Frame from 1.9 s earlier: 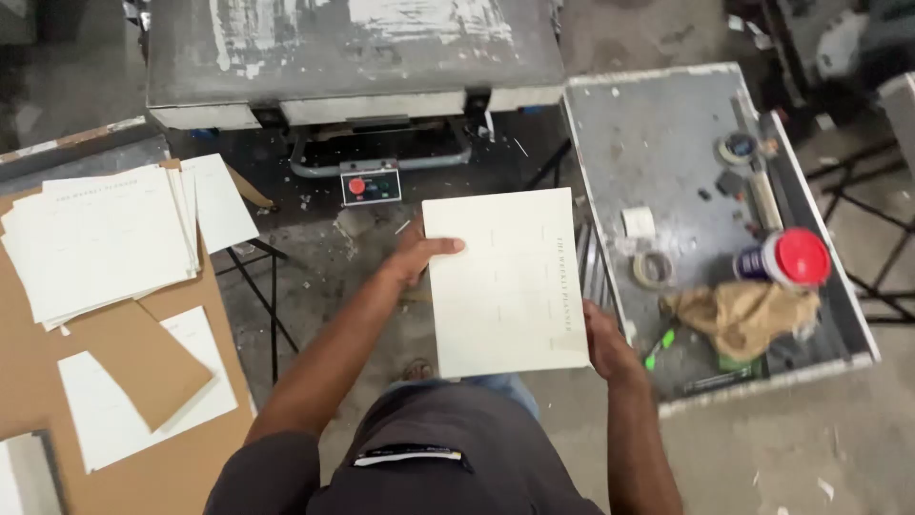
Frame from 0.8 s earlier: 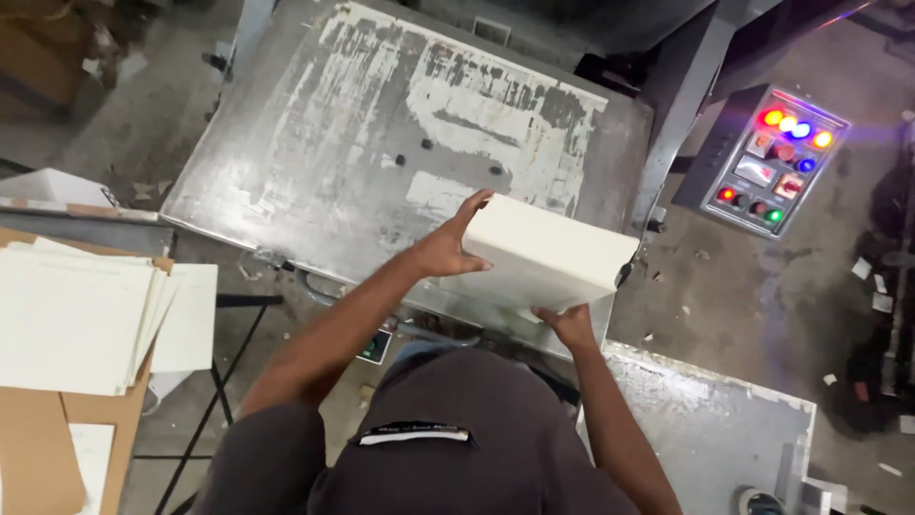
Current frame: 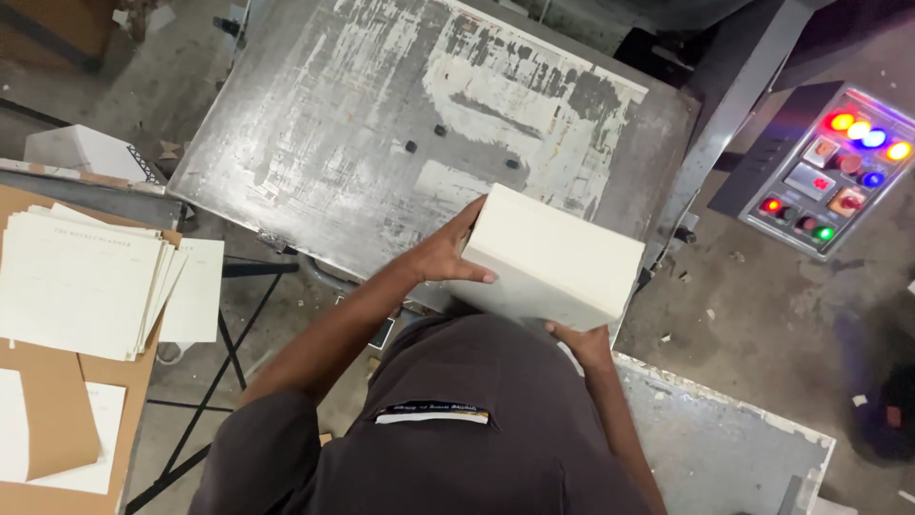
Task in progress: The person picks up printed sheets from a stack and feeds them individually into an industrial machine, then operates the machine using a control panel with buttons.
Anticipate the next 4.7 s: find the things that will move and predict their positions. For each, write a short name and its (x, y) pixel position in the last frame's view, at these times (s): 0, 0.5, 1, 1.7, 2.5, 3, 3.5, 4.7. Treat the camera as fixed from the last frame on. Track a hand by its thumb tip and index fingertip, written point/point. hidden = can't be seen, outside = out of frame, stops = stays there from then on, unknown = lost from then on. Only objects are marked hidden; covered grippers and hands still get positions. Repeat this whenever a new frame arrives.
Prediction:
thick stack of cream printed sheets: (549, 262) (553, 274) (554, 264) (538, 260) (539, 265) (564, 274) (544, 269) (551, 278)
left hand: (492, 282)/(494, 193) (491, 295)/(495, 206) (494, 284)/(506, 199) (493, 288)/(499, 209) (484, 299)/(495, 231) (517, 277)/(548, 236) (441, 276)/(477, 208) (471, 284)/(484, 216)
right hand: (548, 325)/(564, 299) (551, 325)/(574, 298) (550, 319)/(571, 289) (530, 308)/(568, 196) (557, 299)/(588, 223) (569, 312)/(587, 275) (563, 313)/(582, 286) (567, 317)/(581, 293)

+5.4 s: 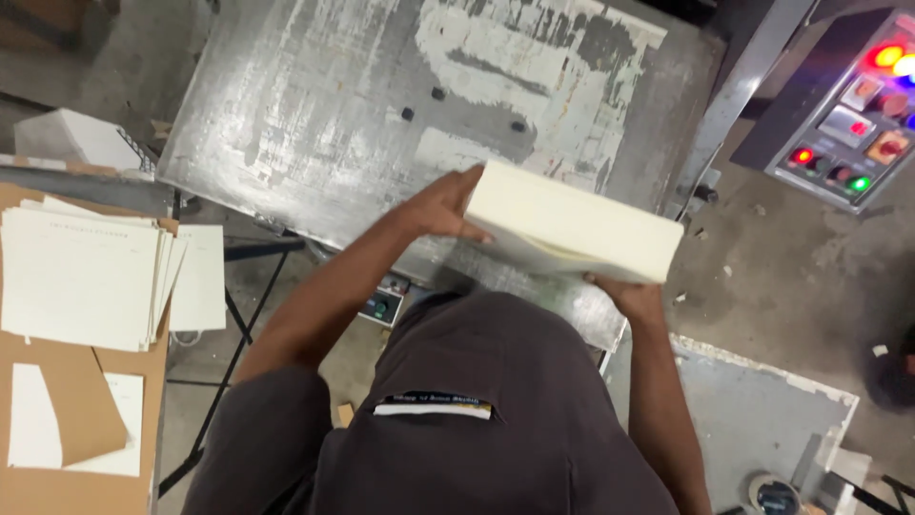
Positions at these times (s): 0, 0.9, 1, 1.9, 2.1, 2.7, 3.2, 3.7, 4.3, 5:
thick stack of cream printed sheets: (569, 229) (561, 237) (564, 229) (549, 229) (560, 232) (666, 370) (668, 425) (670, 415) (675, 416) (676, 426)
left hand: (489, 239)/(500, 172) (481, 251)/(493, 172) (479, 253)/(490, 169) (470, 256)/(486, 182) (477, 250)/(498, 178) (612, 373)/(626, 330) (624, 406)/(625, 386) (626, 391)/(624, 375) (632, 394)/(631, 379) (567, 386)/(553, 359)
right hand: (585, 276)/(603, 245) (579, 282)/(597, 252) (582, 276)/(598, 252) (567, 265)/(594, 244) (573, 269)/(604, 243) (686, 403)/(707, 371) (703, 455)/(727, 443) (705, 437)/(729, 423) (730, 439)/(781, 440) (659, 427)/(695, 413)

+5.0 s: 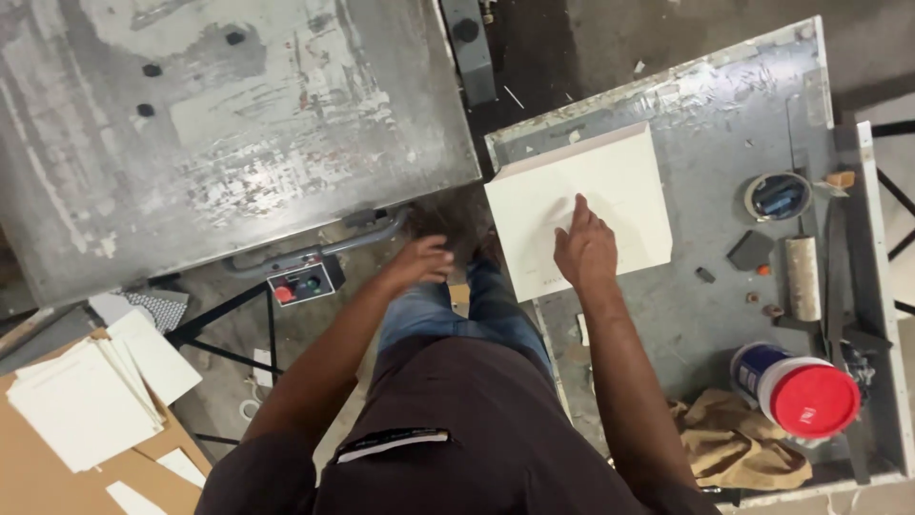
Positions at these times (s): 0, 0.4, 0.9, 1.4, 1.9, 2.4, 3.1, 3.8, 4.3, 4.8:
cream printed planner sheet: hidden hidden hidden hidden hidden (535, 233) (583, 216) (221, 196) (258, 182) (225, 165)
left hand: (450, 255)/(442, 238) (400, 294)/(395, 279) (356, 298)/(354, 286) (323, 322)/(321, 307) (316, 340)/(315, 333) (305, 364)/(306, 353) (303, 320)/(304, 318) (248, 242)/(266, 235) (271, 242)/(288, 247) (162, 178)/(150, 157)
right hand: (557, 232)/(583, 195) (549, 234)/(568, 205) (509, 255)/(550, 225) (488, 241)/(514, 205) (530, 246)/(560, 225) (524, 254)/(551, 224) (584, 224)/(587, 229) (246, 269)/(233, 254) (282, 212)/(293, 188) (292, 171)/(296, 161)

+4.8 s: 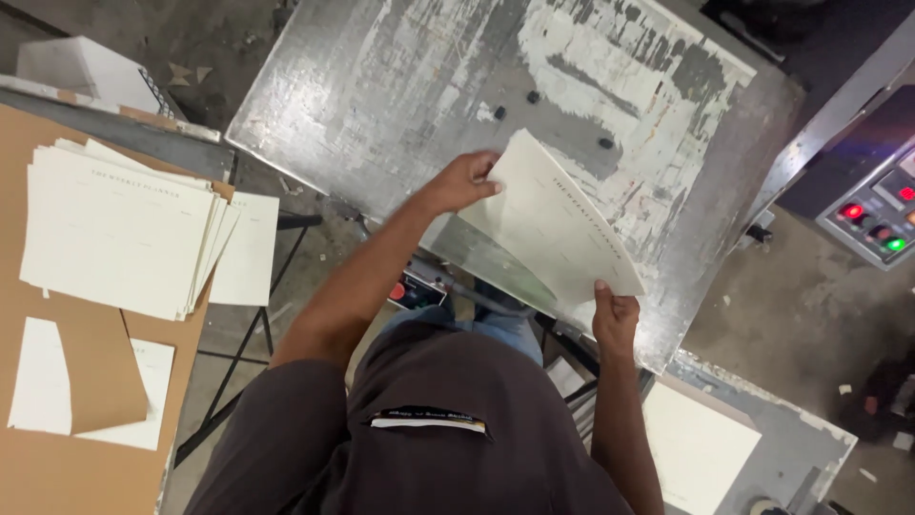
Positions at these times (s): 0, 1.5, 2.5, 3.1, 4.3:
cream printed planner sheet: (555, 229) (577, 231) (535, 179) stops
left hand: (499, 188)/(500, 163) (500, 191)/(508, 170) (462, 213)/(465, 195) (459, 220)/(459, 196) (455, 229)/(453, 193)
right hand: (601, 283)/(600, 273) (636, 280)/(637, 267) (551, 250)/(548, 242) (573, 207)/(581, 200) (575, 195)/(587, 194)

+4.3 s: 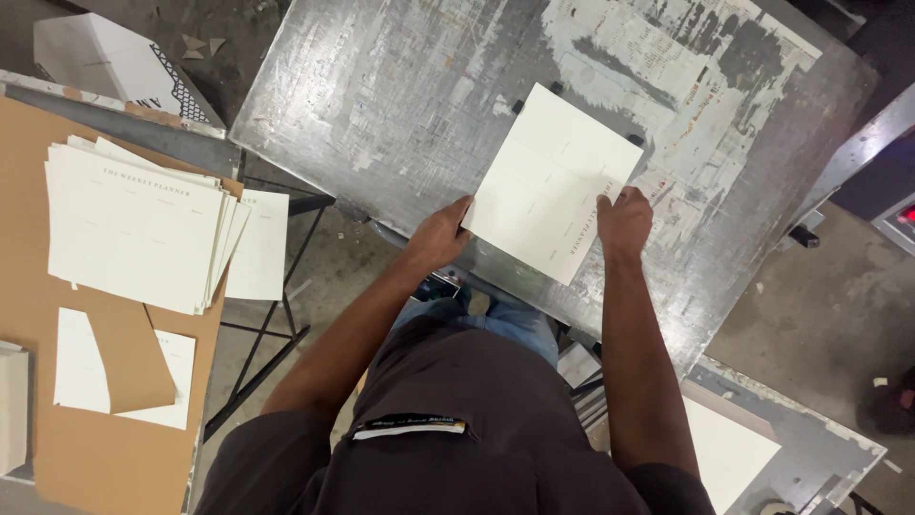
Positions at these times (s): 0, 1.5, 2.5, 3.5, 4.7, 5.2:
cream printed planner sheet: (552, 182) (552, 179) hidden (671, 62) (520, 215) (487, 265)
left hand: (468, 234)/(467, 195) (448, 317)/(441, 307) (393, 286)/(388, 278) (439, 280)/(443, 268) (439, 271)/(447, 275) (440, 284)/(439, 276)
right hand: (600, 197)/(614, 196) (583, 190)/(619, 158) (580, 363)/(586, 358) (572, 304)/(576, 292) (576, 167)/(584, 145) (540, 213)/(545, 190)

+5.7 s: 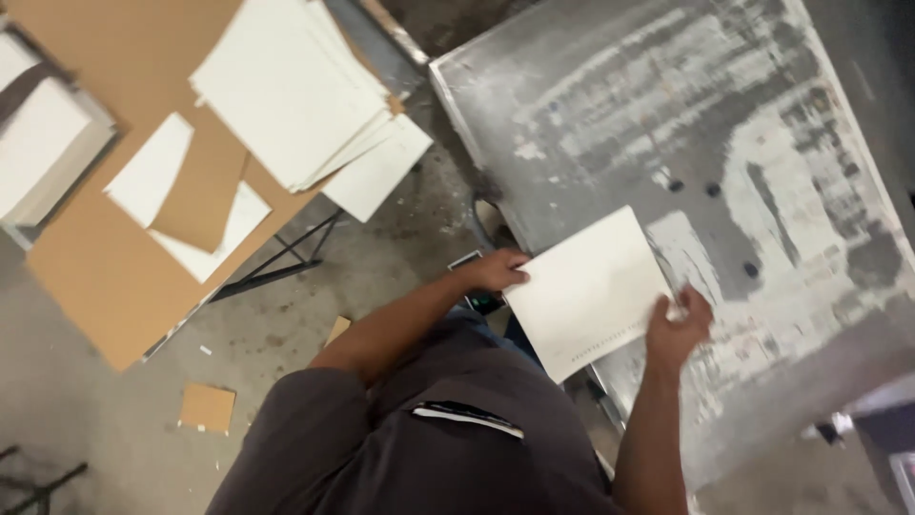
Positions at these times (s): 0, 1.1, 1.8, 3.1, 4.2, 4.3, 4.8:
cream printed planner sheet: (588, 292) (284, 85) (283, 83) (274, 90) stops
left hand: (526, 276)/(529, 272) (281, 156)/(284, 154) (276, 154)/(266, 142) (330, 159)/(303, 132) (375, 192)/(363, 155) (373, 193)/(363, 157) (363, 179)/(359, 156)
right hand: (664, 299)/(684, 288) (646, 322)/(663, 313) (643, 322)/(660, 313) (654, 368)/(669, 359) (632, 492)/(639, 482) (633, 485)/(642, 478) (628, 464)/(637, 459)

